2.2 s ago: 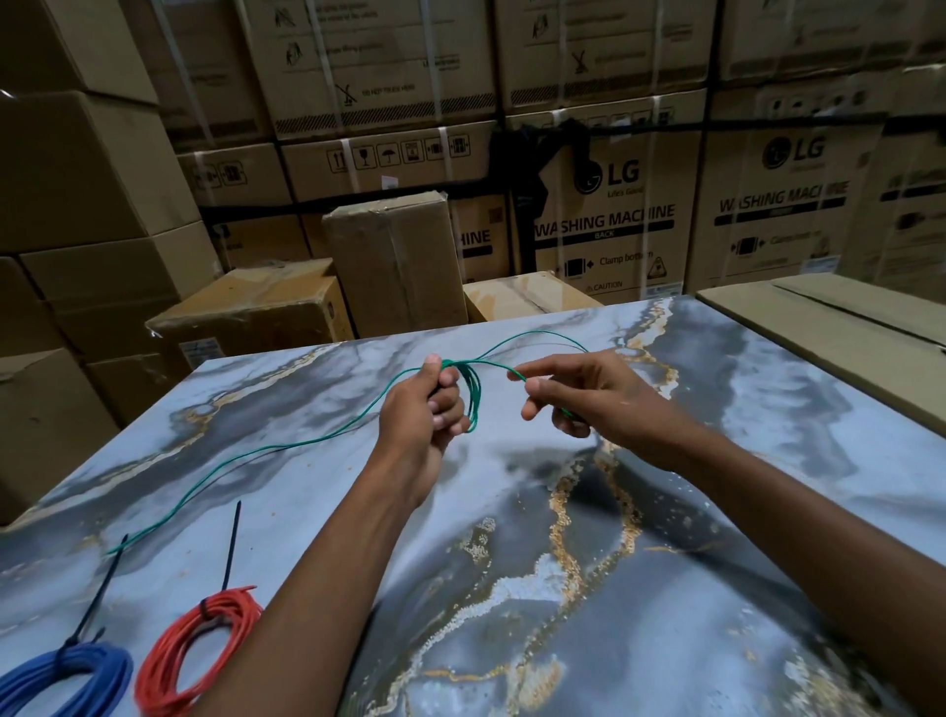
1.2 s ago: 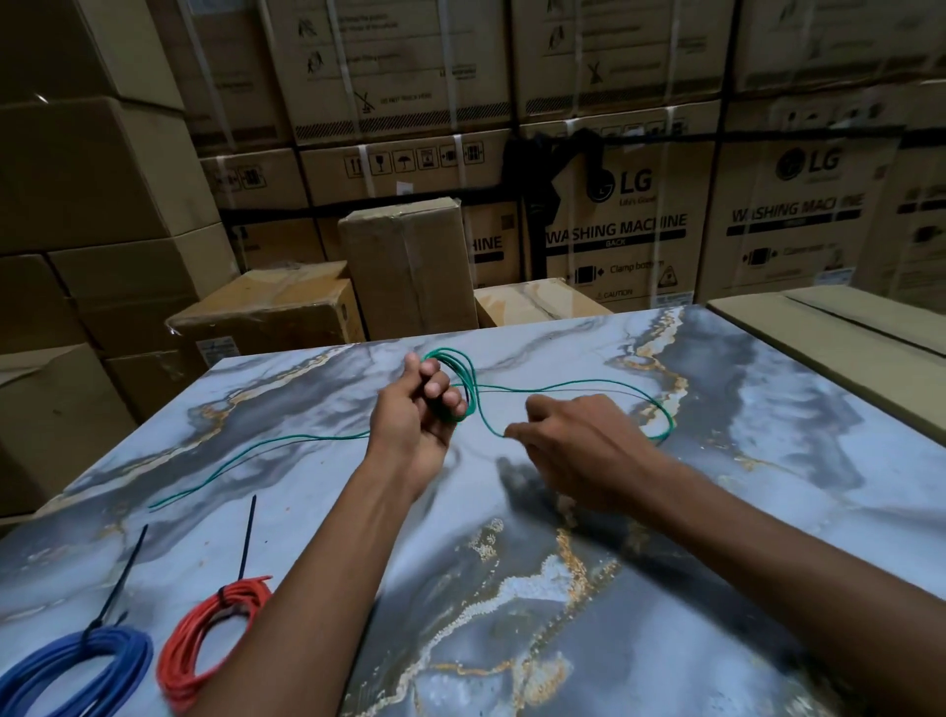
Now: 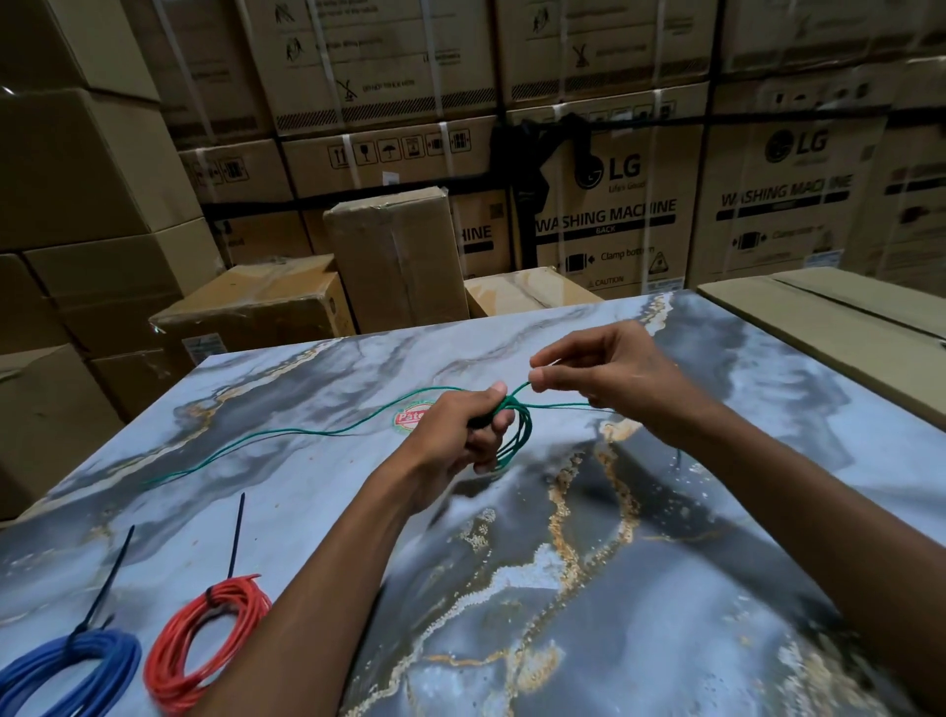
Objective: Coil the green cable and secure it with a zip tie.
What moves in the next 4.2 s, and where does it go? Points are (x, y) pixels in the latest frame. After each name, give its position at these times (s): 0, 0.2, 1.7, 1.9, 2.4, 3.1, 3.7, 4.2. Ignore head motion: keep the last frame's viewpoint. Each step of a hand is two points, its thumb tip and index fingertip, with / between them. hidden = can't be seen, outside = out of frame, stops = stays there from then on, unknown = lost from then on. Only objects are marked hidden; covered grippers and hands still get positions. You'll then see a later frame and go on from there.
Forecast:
green cable: (516, 424) (515, 425) (499, 397) (494, 390) (437, 371) (462, 384) (486, 402) (521, 414)
left hand: (502, 382)/(500, 427) (498, 381)/(485, 418) (457, 359)/(464, 391) (448, 360)/(452, 387) (397, 363)/(393, 372) (419, 353)/(445, 374) (483, 357)/(507, 383) (494, 366)/(504, 409)
right hand: (540, 375)/(535, 367) (533, 370)/(538, 373) (517, 375)/(524, 401) (546, 355)/(538, 371) (599, 342)/(568, 318) (504, 439)/(483, 442) (500, 401)/(505, 386) (527, 365)/(526, 360)

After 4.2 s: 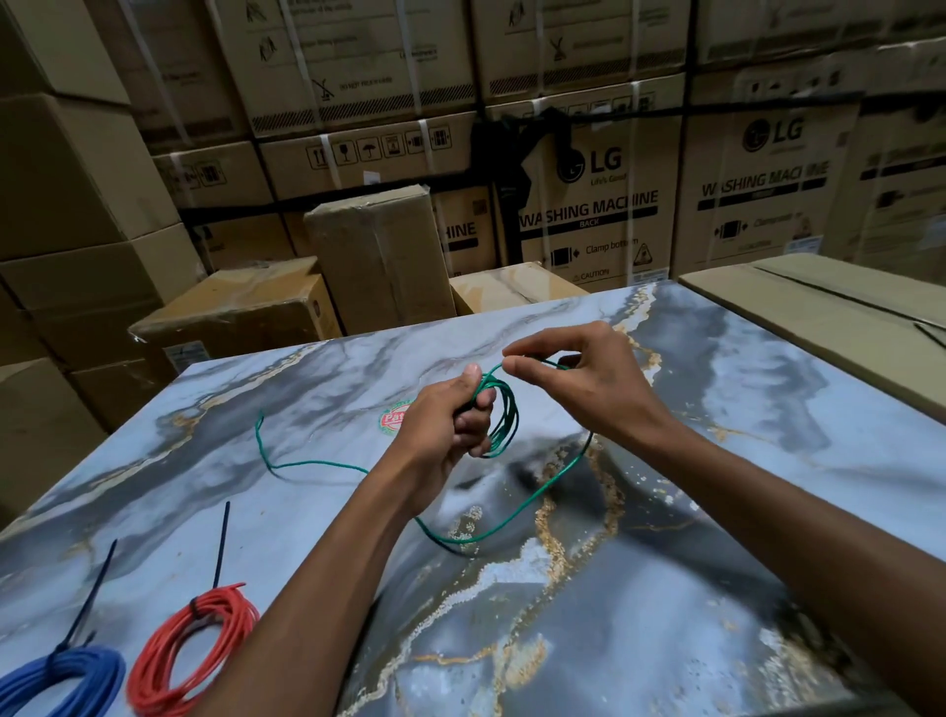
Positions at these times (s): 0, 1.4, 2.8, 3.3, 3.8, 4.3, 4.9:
green cable: (504, 409) (510, 414) (483, 400) (457, 375) (459, 391) (486, 412) (499, 403)
left hand: (476, 362)/(487, 406) (476, 366)/(468, 403) (448, 358)/(432, 390) (404, 350)/(418, 368) (422, 358)/(445, 373) (476, 372)/(506, 408) (461, 365)/(466, 392)
right hand: (508, 360)/(508, 355) (537, 316)/(528, 345) (556, 333)/(549, 346) (559, 370)/(546, 360) (473, 446)/(468, 452) (489, 393)/(510, 377) (509, 359)/(506, 387)

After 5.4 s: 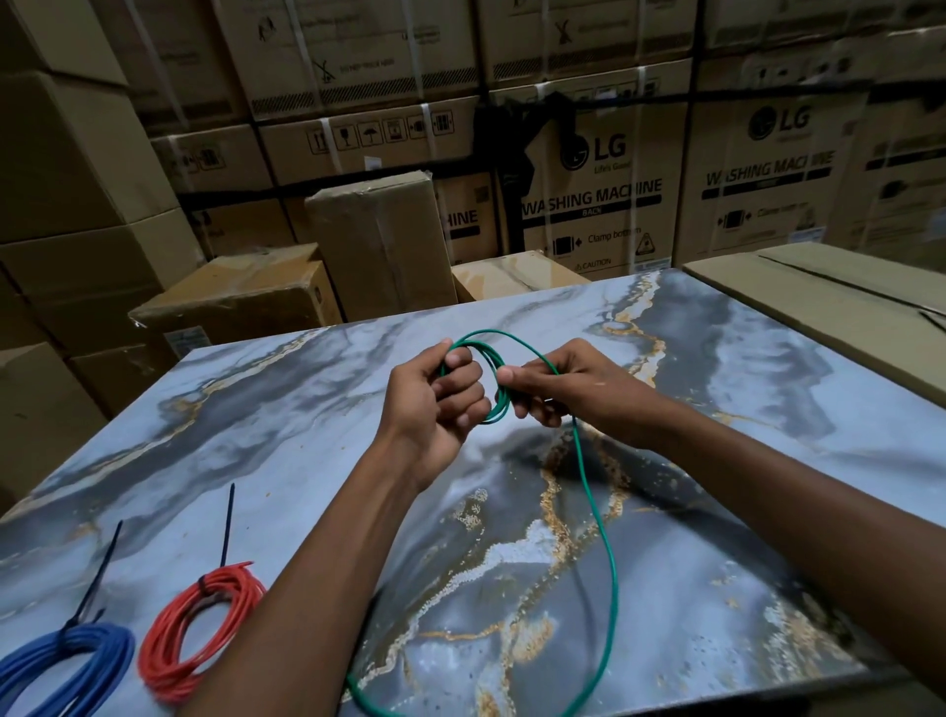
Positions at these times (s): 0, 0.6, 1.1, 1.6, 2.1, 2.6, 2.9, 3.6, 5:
green cable: (494, 378) (474, 377) (426, 384) (482, 413) (511, 406) (483, 388) (484, 390) (482, 376) (400, 370)
left hand: (451, 345)/(452, 366) (433, 356)/(435, 368) (393, 362)/(404, 368) (476, 366)/(500, 382) (481, 363)/(492, 392) (446, 352)/(450, 380) (452, 359)/(456, 382) (441, 343)/(440, 370) (346, 355)/(365, 367)
right hand: (503, 376)/(515, 414) (547, 360)/(539, 360) (485, 433)/(477, 431) (486, 409)/(497, 391) (512, 352)/(514, 359) (503, 372)/(497, 408) (497, 382)/(491, 411) (485, 385)/(503, 428) (534, 360)/(509, 344)

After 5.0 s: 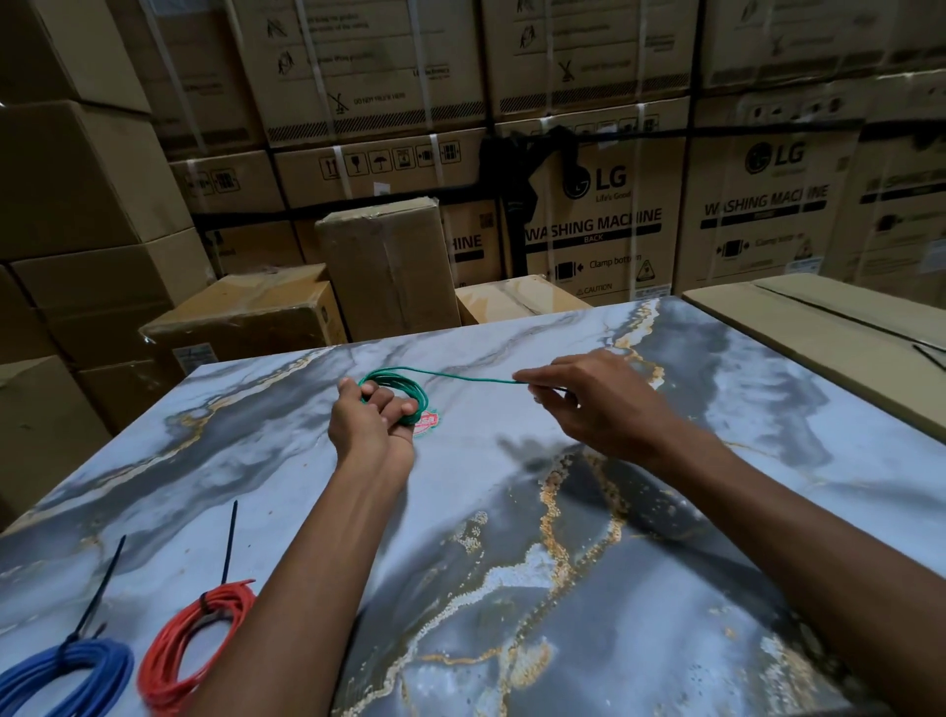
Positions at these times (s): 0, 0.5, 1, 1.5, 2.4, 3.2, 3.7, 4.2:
green cable: (405, 392) (425, 395) (488, 425) (515, 419) (485, 402) (519, 404) (525, 422) (505, 407)
left hand: (353, 375)/(371, 388) (385, 358)/(413, 379) (470, 369)/(504, 393) (479, 371)/(494, 411) (456, 364)/(449, 396) (478, 382)/(514, 399) (500, 390)/(530, 410) (483, 385)/(495, 397)
right hand: (536, 384)/(512, 368) (492, 430)/(480, 433) (485, 413)/(487, 401) (519, 367)/(509, 357) (500, 386)/(481, 365) (535, 374)/(519, 362) (532, 385)/(514, 376) (515, 383)/(505, 348)

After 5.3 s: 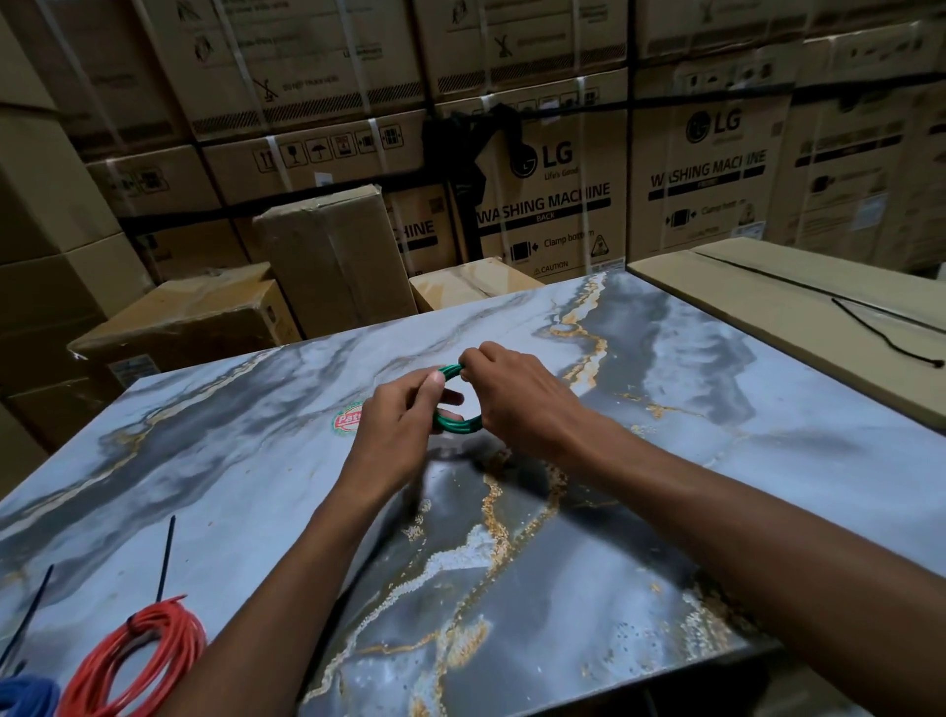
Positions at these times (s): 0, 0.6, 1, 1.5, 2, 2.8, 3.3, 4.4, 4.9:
green cable: (457, 404) (456, 426) (457, 432) (510, 424) (673, 369) (698, 384) (608, 393) (436, 411) (440, 414)
black zip tie: (881, 334) (881, 334) (881, 334) (881, 334) (881, 334) (773, 345) (704, 353) (473, 386) (471, 397)
left hand: (434, 370)/(457, 373) (438, 386)/(453, 421) (432, 386)/(439, 422) (480, 377)/(489, 409) (642, 335)/(648, 372) (674, 339)/(677, 376) (584, 355)/(588, 392) (404, 384)/(416, 417) (406, 384)/(416, 417)
right hand: (475, 386)/(462, 366) (479, 397)/(463, 384) (451, 387)/(452, 398) (502, 369)/(498, 394) (764, 314)/(762, 334) (845, 356)/(837, 338) (714, 373)/(712, 385) (475, 415)/(471, 421) (482, 405)/(478, 412)

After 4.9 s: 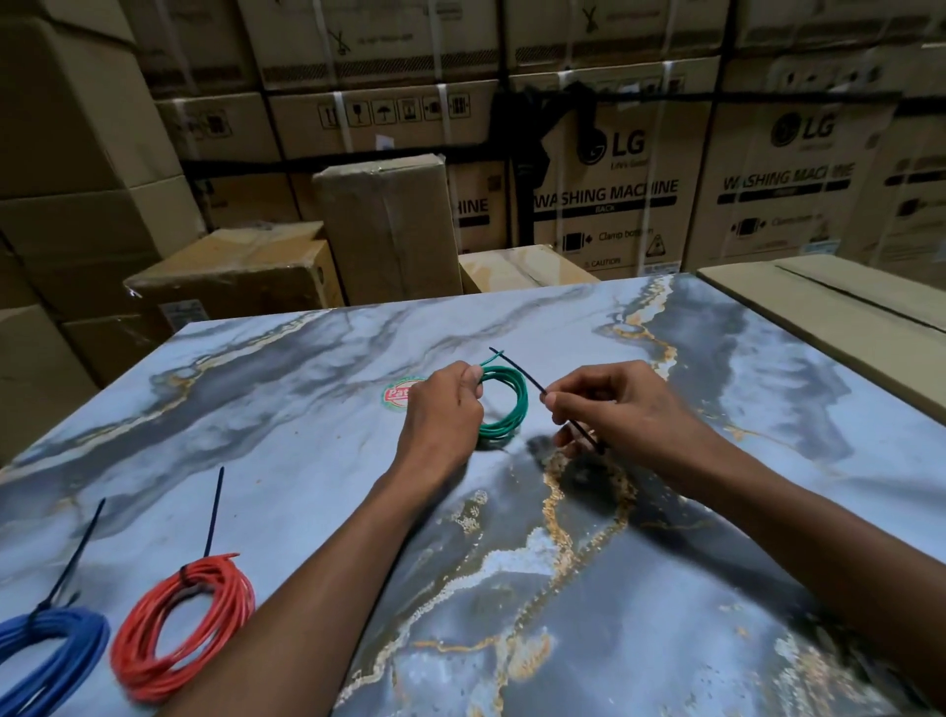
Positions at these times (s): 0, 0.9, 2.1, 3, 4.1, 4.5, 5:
green cable: (501, 402) (468, 389) (531, 407) (538, 403) (528, 415) (527, 422) (513, 431)
black zip tie: (542, 390) (545, 357) (576, 426) (544, 419) (548, 428) (547, 439) (526, 387)
left hand: (469, 366)/(476, 402) (432, 356)/(445, 390) (502, 362)/(499, 392) (517, 367)/(503, 392) (520, 376)/(529, 397) (529, 373)/(519, 418) (520, 379)/(535, 397)
right hand: (553, 400)/(547, 406) (573, 405)/(544, 359) (547, 406)/(544, 435) (536, 416)/(531, 425) (551, 411)/(531, 346) (547, 412)/(534, 361) (544, 402)/(522, 393)

